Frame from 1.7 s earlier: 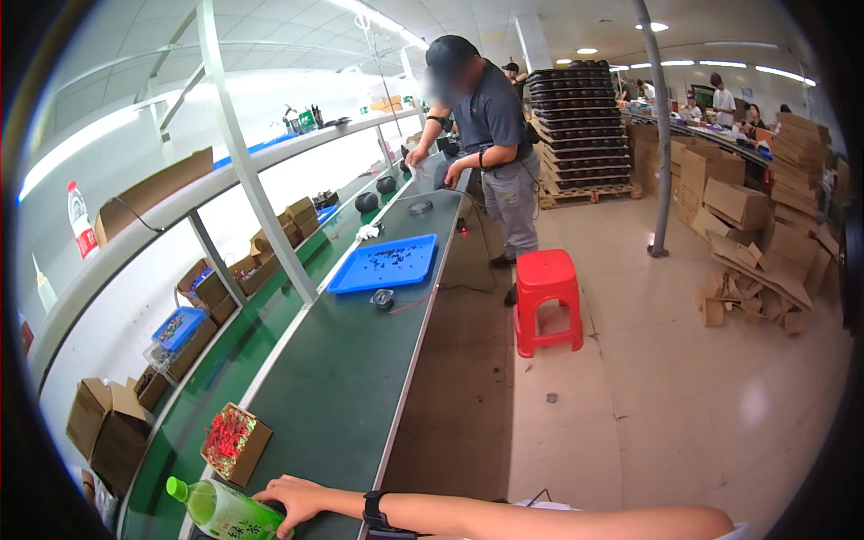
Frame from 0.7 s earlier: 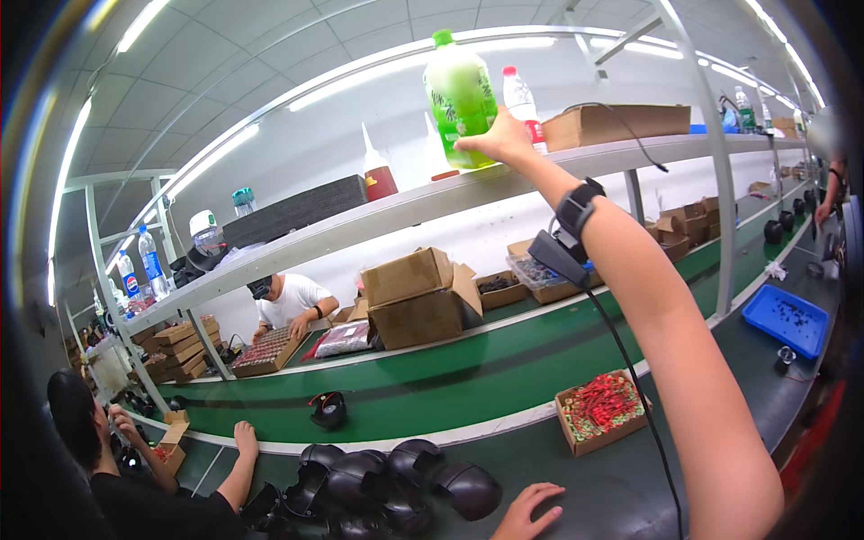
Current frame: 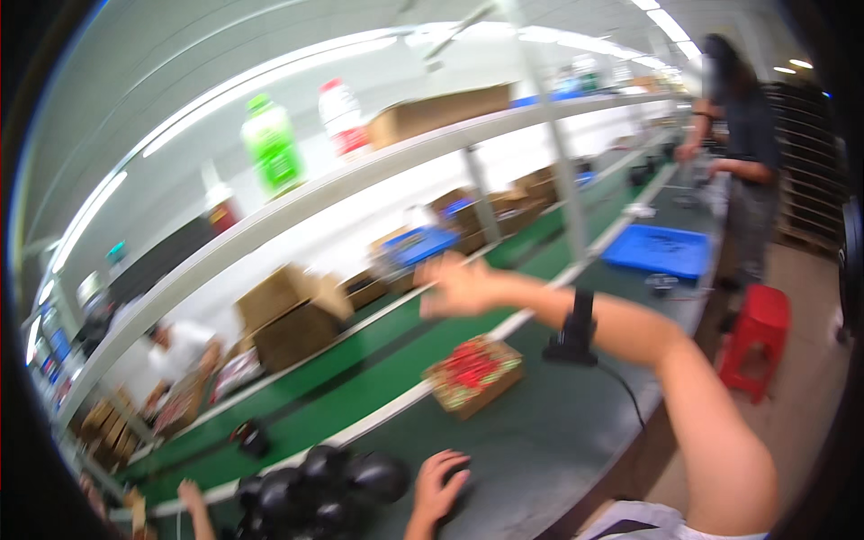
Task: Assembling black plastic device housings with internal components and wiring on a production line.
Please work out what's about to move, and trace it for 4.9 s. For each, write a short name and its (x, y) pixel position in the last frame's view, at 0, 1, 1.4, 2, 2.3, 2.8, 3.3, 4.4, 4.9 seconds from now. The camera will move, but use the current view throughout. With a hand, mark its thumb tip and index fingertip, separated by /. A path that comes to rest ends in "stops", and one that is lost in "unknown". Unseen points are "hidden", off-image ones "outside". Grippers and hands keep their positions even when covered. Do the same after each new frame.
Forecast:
left hand: (466, 476)/(463, 458) (426, 501)/(424, 484) (456, 492)/(456, 473) (440, 517)/(433, 498) (444, 517)/(437, 498) stops
right hand: (426, 317)/(424, 287) (577, 493)/(577, 460) (697, 486)/(697, 486) outside (680, 494)/(681, 491) outside (668, 536)/(668, 536) outside (669, 535)/(669, 535)

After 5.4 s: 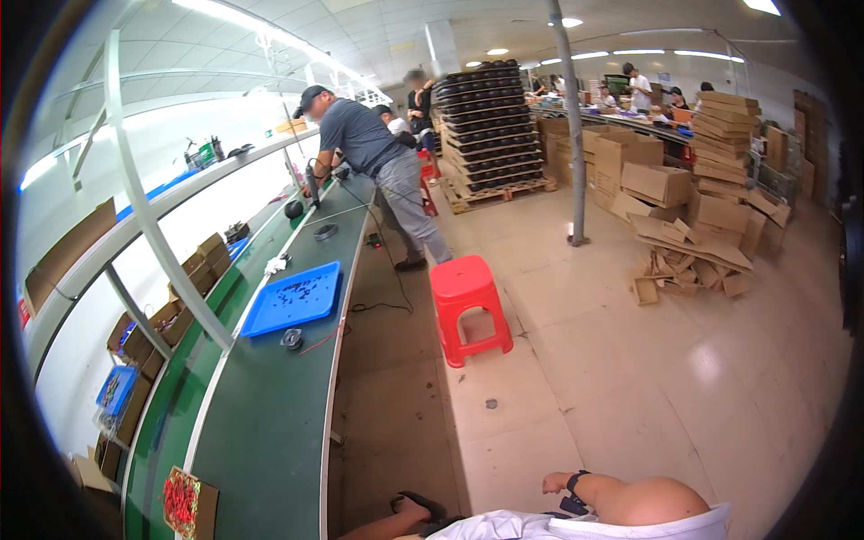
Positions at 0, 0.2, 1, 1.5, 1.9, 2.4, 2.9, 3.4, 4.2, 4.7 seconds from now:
left hand: (439, 497)/(429, 494) (442, 510)/(428, 505) outside outside outside outside outside outside outside outside
right hand: (557, 494)/(560, 493) (563, 493)/(567, 492) (549, 495)/(552, 494) (535, 473)/(538, 475) (508, 512)/(509, 511) (508, 518)/(501, 514) (517, 519)/(505, 510) (523, 510)/(518, 506) (562, 485)/(565, 485) (547, 477)/(551, 476)

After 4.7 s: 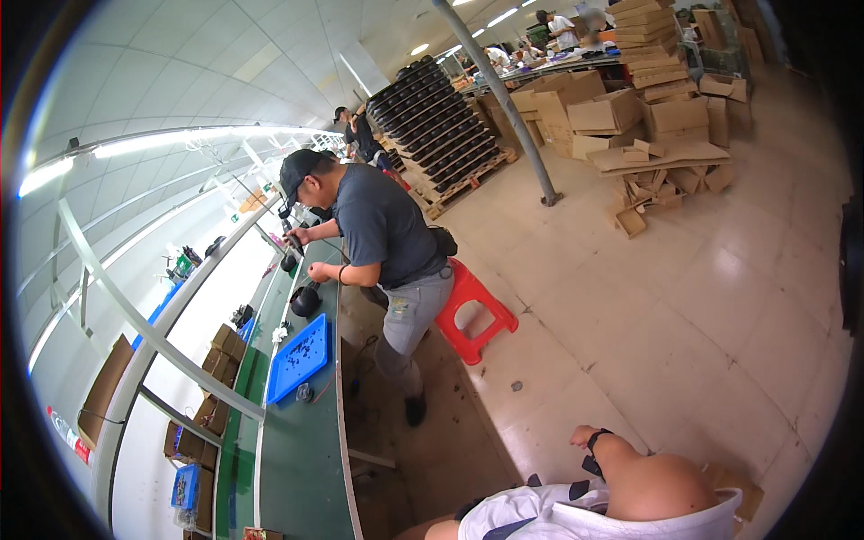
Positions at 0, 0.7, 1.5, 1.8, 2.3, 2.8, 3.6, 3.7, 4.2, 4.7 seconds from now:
right hand: (569, 444)/(574, 442) (573, 434)/(580, 430) (540, 422)/(542, 417) (573, 392)/(576, 393) (575, 407)/(583, 400) (574, 421)/(582, 413) (571, 395)/(573, 384) (480, 375)/(483, 364) (335, 531)/(314, 519) (263, 489)/(253, 491)

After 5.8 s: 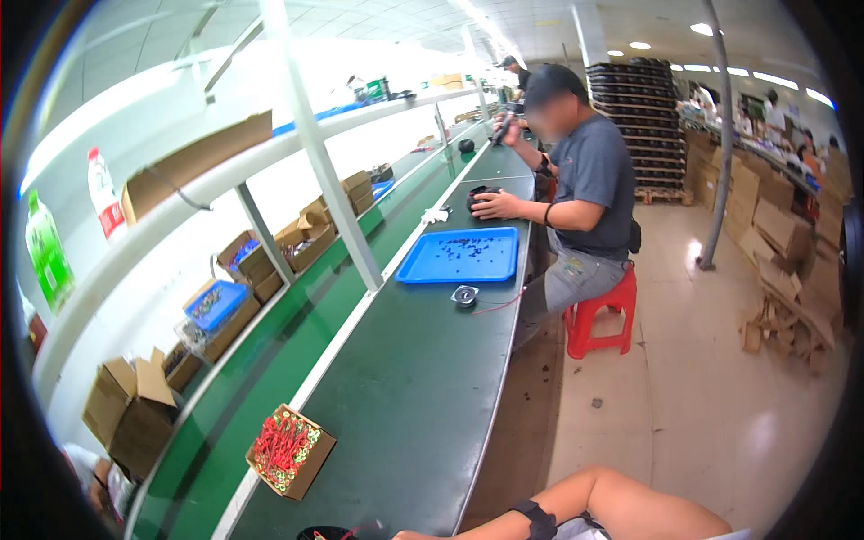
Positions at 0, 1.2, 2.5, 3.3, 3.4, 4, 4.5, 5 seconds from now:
black housing half with wires: (328, 533) outside outside outside outside (325, 532) (307, 529) (309, 531)
right hand: outside outside (352, 534)/(360, 521) outside outside outside outside outside

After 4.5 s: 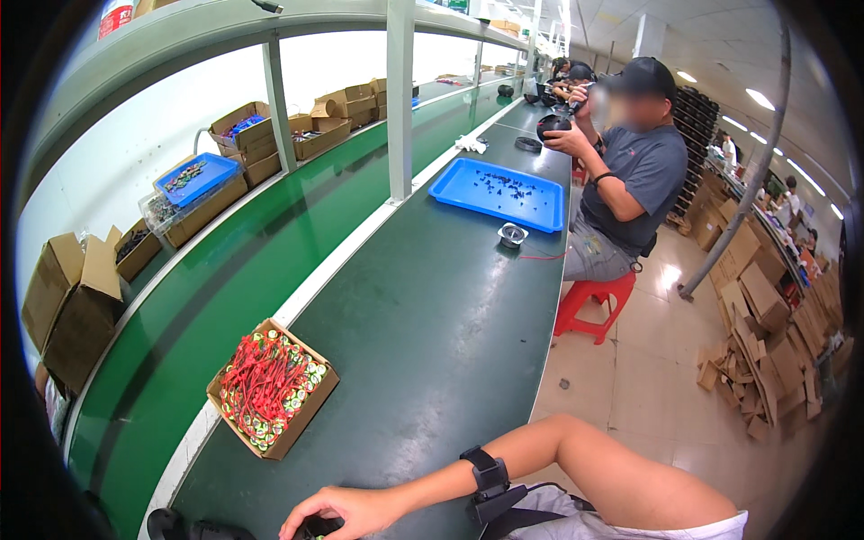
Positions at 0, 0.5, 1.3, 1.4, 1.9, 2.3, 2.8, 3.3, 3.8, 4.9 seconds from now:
black housing half with wires: (319, 528) (326, 531) outside outside outside outside outside outside outside outside
plain black housing half: (216, 533) (216, 533) (216, 533) (216, 533) outside outside outside outside outside (293, 539)
right hand: outside outside outside/(298, 533) outside/(301, 533) outside/(198, 530) outside/(252, 531) outside outside outside (284, 537)/(256, 518)

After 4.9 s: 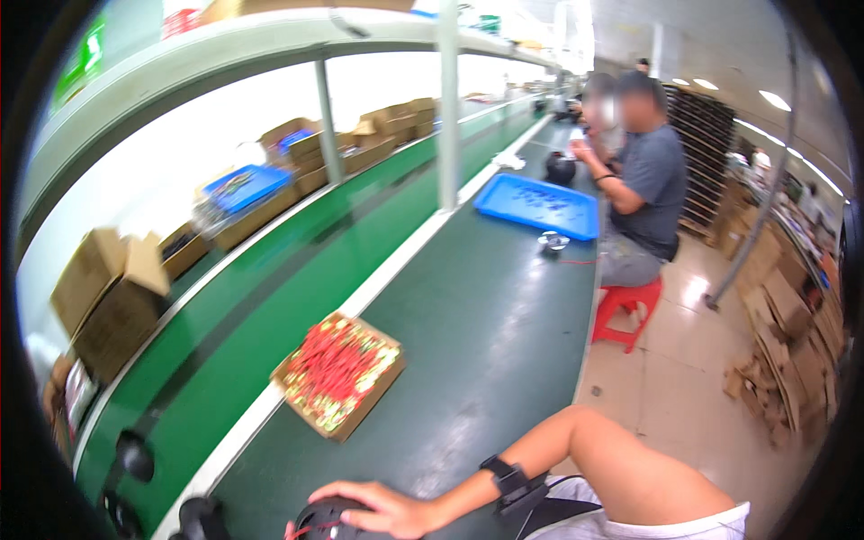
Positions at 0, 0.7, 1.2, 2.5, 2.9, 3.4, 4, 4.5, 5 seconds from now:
black housing half with wires: (319, 521) (348, 500) (344, 529) outside (334, 512) (321, 250) (323, 244) (296, 276) (296, 276)
plain black housing half: (351, 521) (362, 497) (360, 519) outside (383, 509) (344, 251) (330, 241) (308, 264) (308, 264)
black housing half with wires: hidden hidden hidden hidden hidden hidden hidden (153, 460) (186, 438)
left hand: outside/(289, 533) outside/(305, 524) outside/(298, 535) outside/(312, 527) outside/(278, 529) outside outside outside outside/(259, 539)
right hand: (345, 517)/(316, 499) (357, 515)/(319, 500) (346, 523)/(319, 496) outside/(328, 507) (398, 508)/(335, 461) (332, 261)/(354, 213) (343, 238)/(347, 176) (150, 439)/(135, 440) (232, 488)/(219, 466)

